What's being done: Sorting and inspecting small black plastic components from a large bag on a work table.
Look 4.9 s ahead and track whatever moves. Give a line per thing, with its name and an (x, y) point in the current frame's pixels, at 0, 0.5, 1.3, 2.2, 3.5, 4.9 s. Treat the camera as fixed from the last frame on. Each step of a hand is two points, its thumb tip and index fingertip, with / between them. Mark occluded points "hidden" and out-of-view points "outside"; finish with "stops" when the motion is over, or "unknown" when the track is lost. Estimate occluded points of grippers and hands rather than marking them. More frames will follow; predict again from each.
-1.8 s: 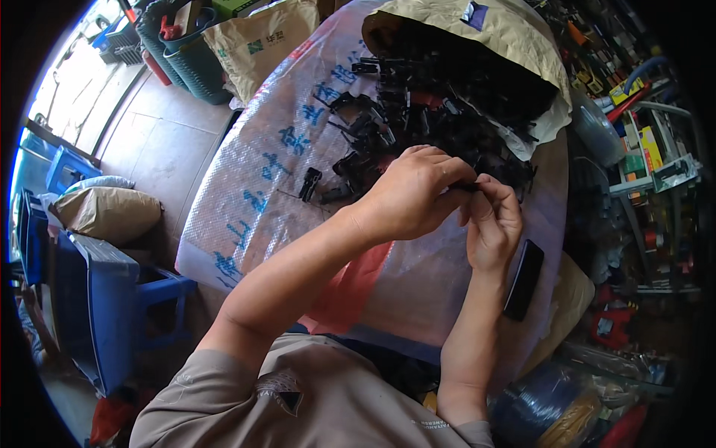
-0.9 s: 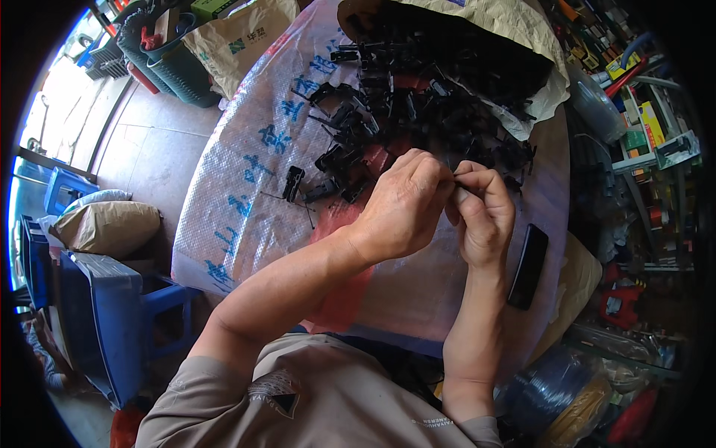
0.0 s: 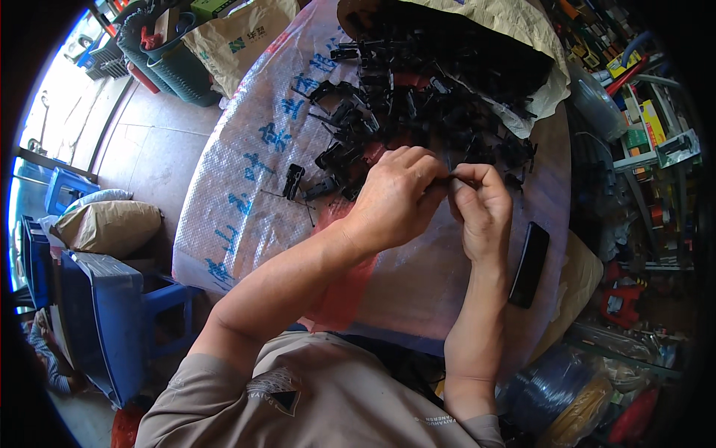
small black plastic component: (445, 180) (452, 179) (446, 195) (348, 151) hidden hidden
pile of black plastic components: (409, 120) (409, 120) (409, 120) (409, 120) (434, 132) (450, 144)
left hand: (439, 185)/(442, 170) (443, 184)/(451, 164) (444, 208)/(454, 194) (351, 159)/(353, 139) (372, 78)/(386, 67) (438, 205)/(439, 174)
right hand: (456, 182)/(457, 170) (456, 186)/(454, 189) (458, 204)/(452, 204) (453, 192)/(450, 188) (522, 145)/(530, 141) (463, 165)/(457, 179)

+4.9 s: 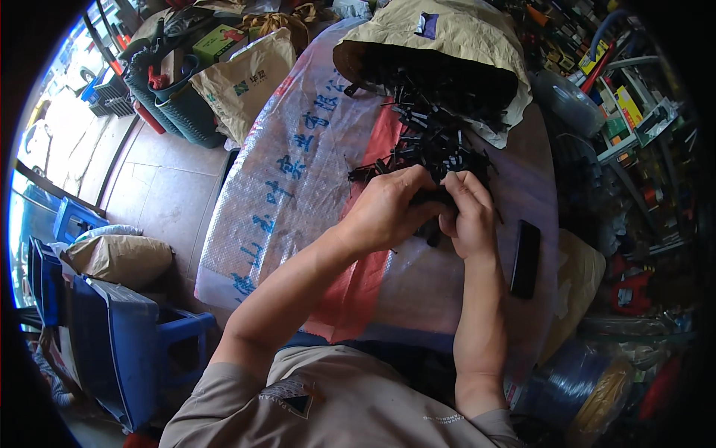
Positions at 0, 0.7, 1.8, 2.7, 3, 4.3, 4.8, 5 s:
small black plastic component: (434, 195) (429, 201) (415, 207) (424, 193) (428, 198) (433, 200) (421, 213) (362, 148)
left hand: (434, 210)/(431, 184) (426, 205)/(425, 201) (419, 218)/(419, 197) (417, 202)/(412, 181) (426, 214)/(422, 193) (424, 197)/(425, 201) (424, 223)/(423, 204) (360, 162)/(368, 141)
right hand: (451, 175)/(447, 188) (441, 203)/(436, 192) (424, 216)/(423, 213) (446, 195)/(442, 184) (454, 191)/(444, 185) (439, 204)/(435, 200) (431, 223)/(428, 220) (418, 223)/(420, 211)

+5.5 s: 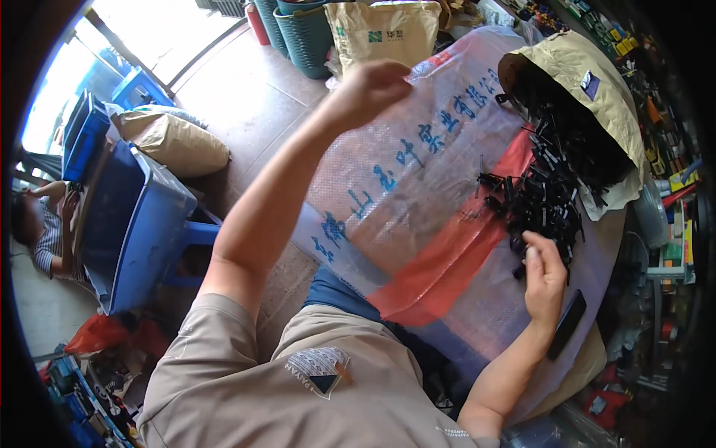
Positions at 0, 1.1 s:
left hand: (413, 96)/(411, 78) (532, 238)/(535, 232)
right hand: (533, 247)/(526, 236) (547, 239)/(542, 233)

